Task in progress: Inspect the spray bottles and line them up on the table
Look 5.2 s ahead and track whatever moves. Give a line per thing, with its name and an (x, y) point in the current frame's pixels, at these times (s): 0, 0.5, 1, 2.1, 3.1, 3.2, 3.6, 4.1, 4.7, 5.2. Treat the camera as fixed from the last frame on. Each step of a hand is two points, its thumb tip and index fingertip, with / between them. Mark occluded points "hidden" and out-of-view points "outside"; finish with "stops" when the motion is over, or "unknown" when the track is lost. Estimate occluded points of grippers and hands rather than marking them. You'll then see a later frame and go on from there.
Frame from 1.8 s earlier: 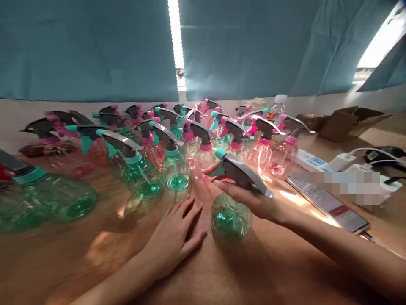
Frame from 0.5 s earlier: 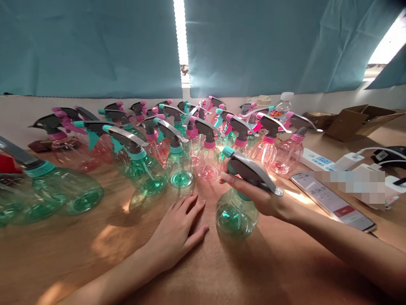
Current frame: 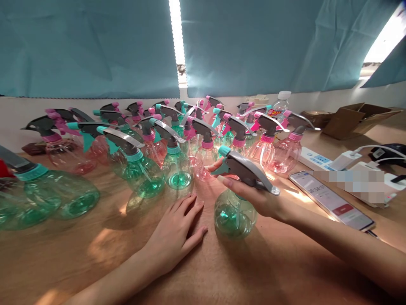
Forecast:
right hand: (222, 180)/(214, 172) (219, 181)/(213, 167) (218, 186)/(208, 166) (225, 192)/(214, 173) (226, 192)/(207, 166) (224, 190)/(205, 165) (222, 189)/(207, 162) (223, 190)/(206, 161) (224, 190)/(206, 159) (225, 191)/(208, 164)

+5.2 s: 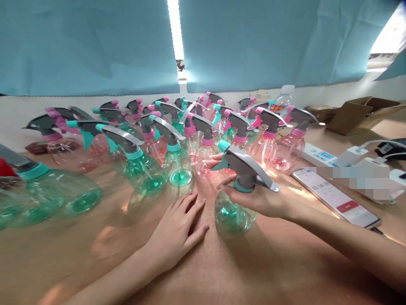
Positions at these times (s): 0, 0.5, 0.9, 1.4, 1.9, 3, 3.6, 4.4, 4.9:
right hand: (226, 188)/(208, 161) (224, 189)/(212, 170) (228, 189)/(223, 178) (226, 190)/(210, 166) (220, 187)/(213, 156) (223, 188)/(215, 166) (228, 190)/(226, 182) (219, 187)/(209, 161) (220, 186)/(207, 162)

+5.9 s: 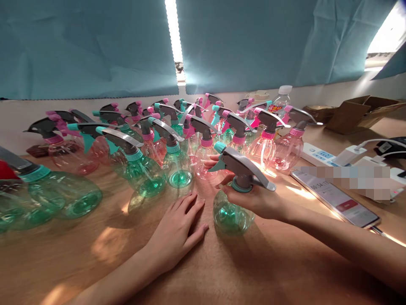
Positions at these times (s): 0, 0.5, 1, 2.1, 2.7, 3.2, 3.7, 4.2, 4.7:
green spray bottle with grey and teal trigger: (235, 197) (236, 197) (239, 196) (235, 197) (155, 208) (100, 199) (105, 187) (105, 186) (105, 181)
left hand: (205, 224)/(207, 201) (205, 223)/(206, 202) (205, 223)/(207, 202) (202, 227)/(202, 209) (140, 263)/(151, 239) (85, 266)/(97, 248) (88, 262)/(101, 243) (94, 253)/(106, 237) (99, 248)/(113, 233)
right hand: (222, 185)/(203, 160) (227, 185)/(215, 174) (224, 188)/(210, 171) (235, 215)/(237, 179) (144, 230)/(157, 193) (79, 216)/(107, 187) (93, 199)/(114, 182) (101, 199)/(109, 172) (121, 185)/(145, 159)

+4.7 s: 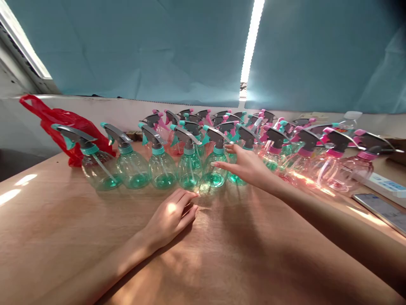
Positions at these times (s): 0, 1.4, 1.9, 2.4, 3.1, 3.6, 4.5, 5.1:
green spray bottle with grey and teal trigger: (216, 163) (326, 216) (324, 203) (323, 189) (318, 192) (321, 191) (326, 190) (327, 190)
left hand: (196, 206)/(201, 199) (334, 248)/(319, 194) (321, 240)/(314, 193) (272, 215)/(272, 194) stops
right hand: (216, 163)/(225, 149) (356, 212)/(326, 164) (335, 186)/(317, 170) (318, 171)/(310, 160) (311, 178)/(300, 161) unknown

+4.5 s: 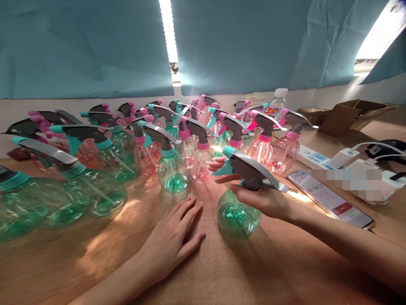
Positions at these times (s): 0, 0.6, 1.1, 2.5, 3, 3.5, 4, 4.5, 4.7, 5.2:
right hand: (228, 188)/(216, 163) (230, 191)/(209, 166) (231, 190)/(214, 174) (234, 190)/(207, 158) (226, 186)/(212, 160) (223, 189)/(209, 160) (225, 188)/(211, 162) (235, 190)/(219, 178) (236, 191)/(226, 182) (230, 188)/(205, 166)

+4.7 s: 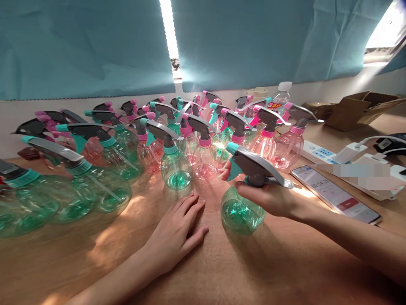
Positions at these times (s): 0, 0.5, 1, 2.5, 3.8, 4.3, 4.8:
right hand: (238, 186)/(228, 178) (232, 183)/(208, 162) (230, 184)/(210, 158) (227, 188)/(213, 160) (235, 186)/(223, 180) (229, 188)/(211, 162) (231, 188)/(211, 158)

